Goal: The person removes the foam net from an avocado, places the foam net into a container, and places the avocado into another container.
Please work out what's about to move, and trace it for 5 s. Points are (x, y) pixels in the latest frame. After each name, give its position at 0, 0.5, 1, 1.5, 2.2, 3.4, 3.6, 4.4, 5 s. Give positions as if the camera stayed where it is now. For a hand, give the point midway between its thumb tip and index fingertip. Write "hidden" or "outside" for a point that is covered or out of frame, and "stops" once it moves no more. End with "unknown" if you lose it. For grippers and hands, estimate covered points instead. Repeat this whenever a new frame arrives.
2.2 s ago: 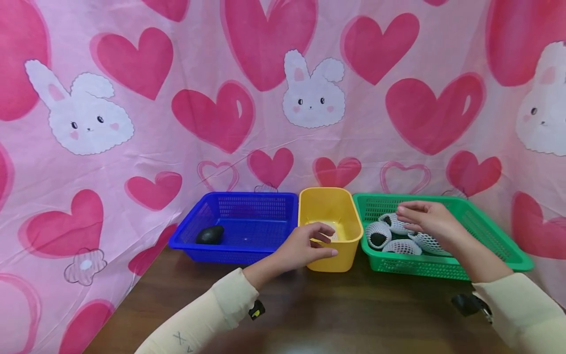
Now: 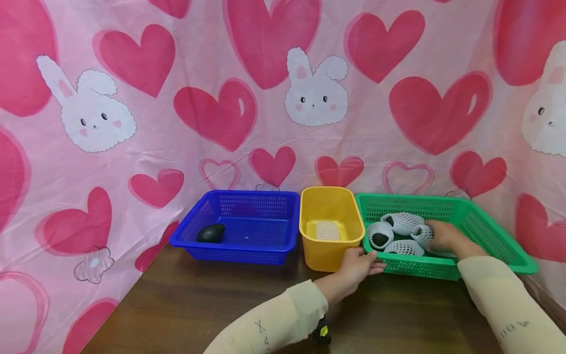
dark green avocado: (428, 237) (428, 236) (428, 235) (430, 223) (426, 213) (381, 246) (372, 254) (343, 279) (333, 288)
white foam net: (426, 236) (426, 235) (427, 234) (429, 223) (425, 212) (379, 246) (370, 254) (342, 279) (332, 288)
left hand: (380, 254) (380, 255) (380, 255) (380, 255) (380, 256) (338, 259) (330, 261) (311, 270) (308, 280)
right hand: (432, 238) (431, 239) (431, 237) (434, 228) (429, 218) (379, 252) (370, 258) (342, 284) (331, 295)

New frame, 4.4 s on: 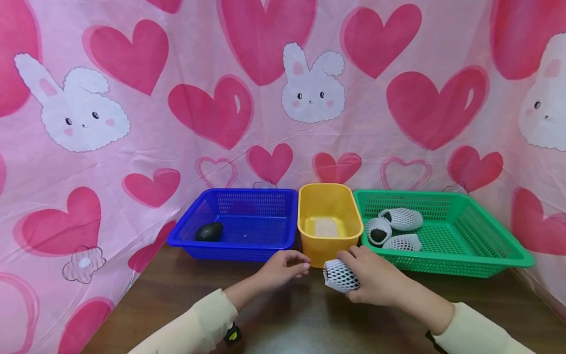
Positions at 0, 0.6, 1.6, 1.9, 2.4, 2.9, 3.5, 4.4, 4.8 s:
dark green avocado: (342, 276) (332, 286) (333, 287) (336, 289) (338, 291) (337, 290) (336, 289) (328, 287) (319, 283)
white foam net: (341, 276) (331, 286) (332, 287) (336, 289) (339, 291) (338, 289) (338, 288) stops
left hand: (310, 267) (307, 278) (311, 285) (312, 285) (318, 287) (325, 287) (328, 293) (321, 294) (317, 284)
right hand: (341, 281) (330, 292) (331, 292) (338, 292) (346, 295) (345, 297) (342, 296) (345, 296) (346, 293)

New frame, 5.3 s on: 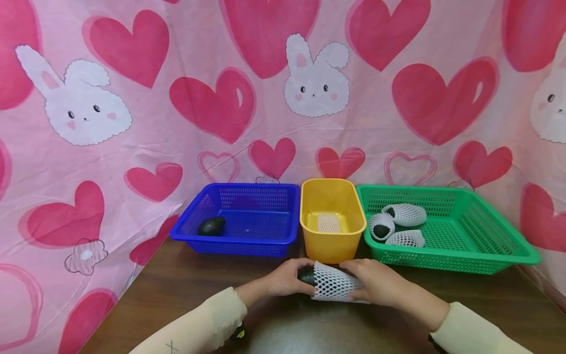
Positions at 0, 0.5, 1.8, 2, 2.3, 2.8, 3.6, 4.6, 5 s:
dark green avocado: (319, 279) (319, 279) (297, 269) stops
white foam net: (337, 283) (336, 285) (351, 271) (354, 264) (357, 239) (341, 205) (323, 202) (316, 211) (314, 213)
left hand: (318, 282) (318, 283) (301, 270) stops
right hand: (345, 288) (343, 297) (364, 282) (368, 275) (369, 250) (346, 213) (327, 205) (316, 219) (313, 221)

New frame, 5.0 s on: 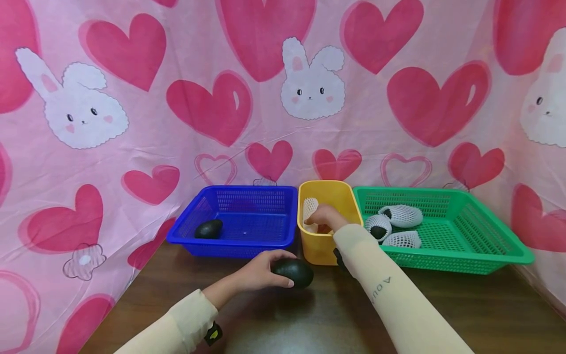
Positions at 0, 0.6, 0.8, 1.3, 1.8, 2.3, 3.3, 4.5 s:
dark green avocado: (292, 273) (290, 273) (290, 273) (287, 269) (278, 258) (267, 240) (242, 219) (230, 217)
left hand: (296, 274) (293, 274) (293, 274) (291, 270) (280, 258) (268, 241) (243, 219) (228, 218)
right hand: (310, 223) (313, 222) (315, 221) (320, 215) (317, 208) (309, 204) (286, 254) (283, 245)

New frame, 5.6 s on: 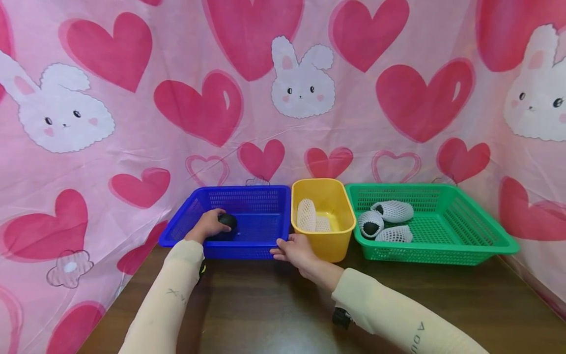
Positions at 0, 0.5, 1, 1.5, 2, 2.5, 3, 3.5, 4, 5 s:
dark green avocado: (225, 224) (226, 224) (224, 226) (227, 225) (229, 229) (230, 234) (256, 236) stops
left hand: (225, 223) (227, 226) (226, 227) (227, 227) (227, 225) (227, 223) (228, 220) (235, 218) (260, 218) (337, 257)
right hand: (276, 244) (276, 244) (277, 243) (277, 243) (277, 245) (282, 249) (294, 245) (309, 232) (336, 212) (387, 203)

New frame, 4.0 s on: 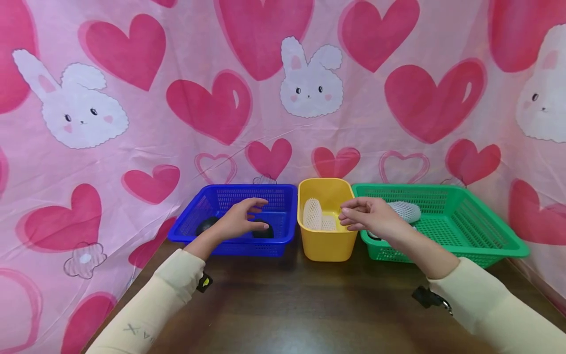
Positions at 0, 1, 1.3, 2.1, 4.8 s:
left hand: (267, 216) (342, 256) (361, 260) (375, 248) (377, 246)
right hand: (343, 211) (394, 203) (406, 208) (403, 230) unknown

